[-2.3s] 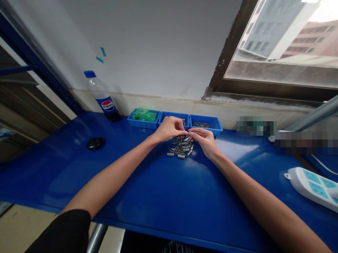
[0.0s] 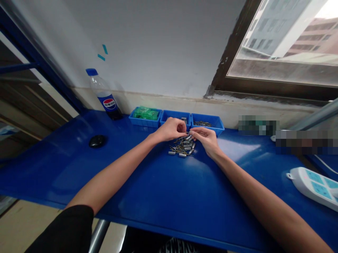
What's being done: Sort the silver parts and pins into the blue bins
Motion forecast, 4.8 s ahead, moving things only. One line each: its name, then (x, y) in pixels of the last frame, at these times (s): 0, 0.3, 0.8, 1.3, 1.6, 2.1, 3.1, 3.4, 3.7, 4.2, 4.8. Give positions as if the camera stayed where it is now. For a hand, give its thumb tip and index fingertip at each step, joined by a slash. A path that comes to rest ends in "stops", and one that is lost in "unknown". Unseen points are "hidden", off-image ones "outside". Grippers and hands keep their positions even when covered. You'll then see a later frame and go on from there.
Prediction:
small metal pin: (189, 133) (203, 123) hidden hidden hidden hidden hidden hidden hidden hidden hidden
small metal pin: hidden hidden hidden hidden hidden hidden hidden hidden hidden (187, 129) (187, 136)
left hand: (187, 136)/(184, 134) (179, 138)/(182, 136) (177, 138)/(183, 135) (179, 138)/(182, 137) (177, 137)/(181, 137) (181, 134)/(181, 135) (181, 135)/(184, 133) (178, 135)/(182, 134) (177, 134)/(182, 132) (182, 131)/(188, 130) (186, 138)/(184, 137)
right hand: (190, 132)/(191, 131) (202, 125)/(203, 123) (196, 127)/(197, 126) (193, 130)/(194, 129) (192, 130)/(192, 130) (195, 129)/(194, 129) (202, 128)/(203, 124) (201, 128)/(201, 127) (201, 129)/(200, 128) (201, 130)/(200, 128) (189, 137)/(189, 135)

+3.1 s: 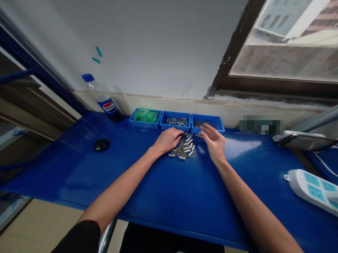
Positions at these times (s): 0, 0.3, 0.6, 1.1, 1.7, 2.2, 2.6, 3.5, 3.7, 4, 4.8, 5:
small metal pin: hidden hidden hidden (187, 130) (187, 139) (188, 139) hidden hidden hidden hidden hidden hidden
left hand: (181, 137)/(184, 134) (178, 137)/(182, 134) (177, 135)/(183, 133) (182, 133)/(188, 132) (186, 141)/(184, 140) (185, 141)/(185, 141) (167, 138)/(172, 136) (185, 134)/(184, 134) (185, 134)/(183, 132) (184, 135)/(183, 133) (180, 139)/(180, 137) (178, 140)/(180, 138)
right hand: (202, 131)/(203, 125) (201, 131)/(201, 129) (201, 132)/(200, 130) (200, 133)/(200, 130) (189, 141)/(188, 138) (189, 140)/(189, 138) (200, 134)/(202, 125) (190, 139)/(189, 135) (188, 141)/(187, 138) (192, 138)/(192, 134) (198, 134)/(197, 130) (199, 134)/(197, 130)

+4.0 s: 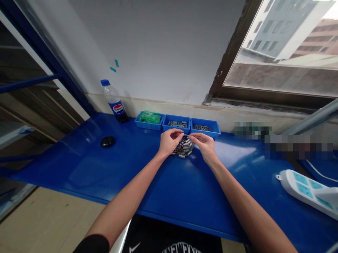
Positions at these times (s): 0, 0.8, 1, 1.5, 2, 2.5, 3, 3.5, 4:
small metal pin: hidden hidden (178, 140) (186, 137) (188, 137) hidden hidden hidden hidden
small metal pin: hidden hidden hidden hidden hidden hidden (182, 134) (187, 136) (189, 136)
left hand: (184, 135)/(183, 133) (180, 140)/(180, 138) (178, 141)/(180, 139) (186, 139)/(186, 136) (186, 139)/(187, 136) (179, 141)/(182, 138) (180, 136)/(184, 133) (187, 136)/(184, 134) (186, 137)/(186, 136)
right hand: (191, 137)/(191, 135) (197, 134)/(196, 131) (197, 135)/(196, 131) (193, 137)/(192, 133) (191, 138)/(191, 137) (201, 133)/(201, 128) (200, 134)/(199, 130) (189, 140)/(189, 138) (191, 137)/(191, 136)

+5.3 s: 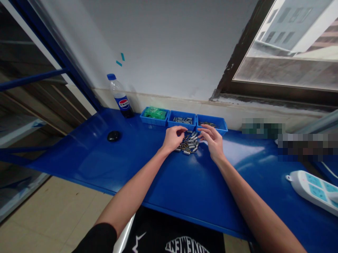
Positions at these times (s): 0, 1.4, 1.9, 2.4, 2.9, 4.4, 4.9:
left hand: (184, 134)/(188, 131) (185, 137)/(188, 137) (181, 134)/(185, 132) (193, 134)/(190, 133) (192, 136)/(191, 135) (183, 136)/(185, 135) (195, 134)/(191, 135)
right hand: (201, 132)/(201, 126) (206, 130)/(205, 125) (205, 130)/(203, 127) (199, 132)/(198, 130) (197, 134)/(196, 134) (206, 130)/(204, 126) (196, 135)/(195, 133)

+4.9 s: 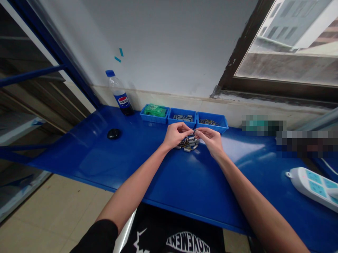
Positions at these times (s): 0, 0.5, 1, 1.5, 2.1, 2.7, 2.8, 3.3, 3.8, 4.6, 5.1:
left hand: (195, 132)/(191, 133) (185, 135)/(185, 134) (180, 134)/(185, 134) (180, 135)/(186, 132) (181, 128)/(185, 127) (180, 134)/(184, 133) (180, 133)/(184, 132) (192, 135)/(195, 128) (186, 140)/(188, 137) (191, 133)/(191, 128) (191, 135)/(191, 130)
right hand: (197, 132)/(196, 130) (209, 126)/(205, 123) (207, 127)/(204, 123) (205, 128)/(202, 125) (204, 129)/(200, 127) (201, 129)/(198, 129) (201, 129)/(198, 129) (194, 135)/(193, 133) (203, 128)/(205, 123) (198, 131)/(196, 129) (196, 132)/(197, 131)

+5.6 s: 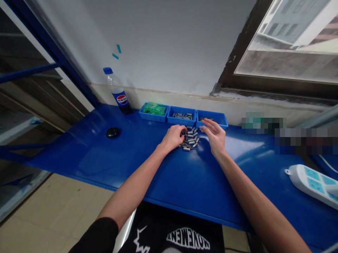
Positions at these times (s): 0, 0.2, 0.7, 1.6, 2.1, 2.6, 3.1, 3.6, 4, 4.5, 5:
small metal pin: hidden (184, 131) (192, 129) hidden hidden hidden hidden hidden hidden hidden hidden
left hand: (182, 136)/(188, 133) (183, 132)/(188, 129) (192, 129)/(191, 126) (187, 136)/(188, 133) (186, 136)/(188, 134) (183, 138)/(188, 136) (185, 132)/(190, 129) (189, 130)/(191, 121) (191, 130)/(192, 124) (183, 133)/(184, 130) (184, 137)/(186, 135)
right hand: (203, 127)/(205, 120) (203, 127)/(203, 122) (196, 130)/(194, 129) (205, 125)/(206, 119) (205, 126)/(204, 121) (205, 126)/(204, 122) (204, 126)/(203, 122) (196, 130)/(195, 128) (194, 134)/(194, 132) (201, 128)/(202, 121) (202, 128)/(203, 120)

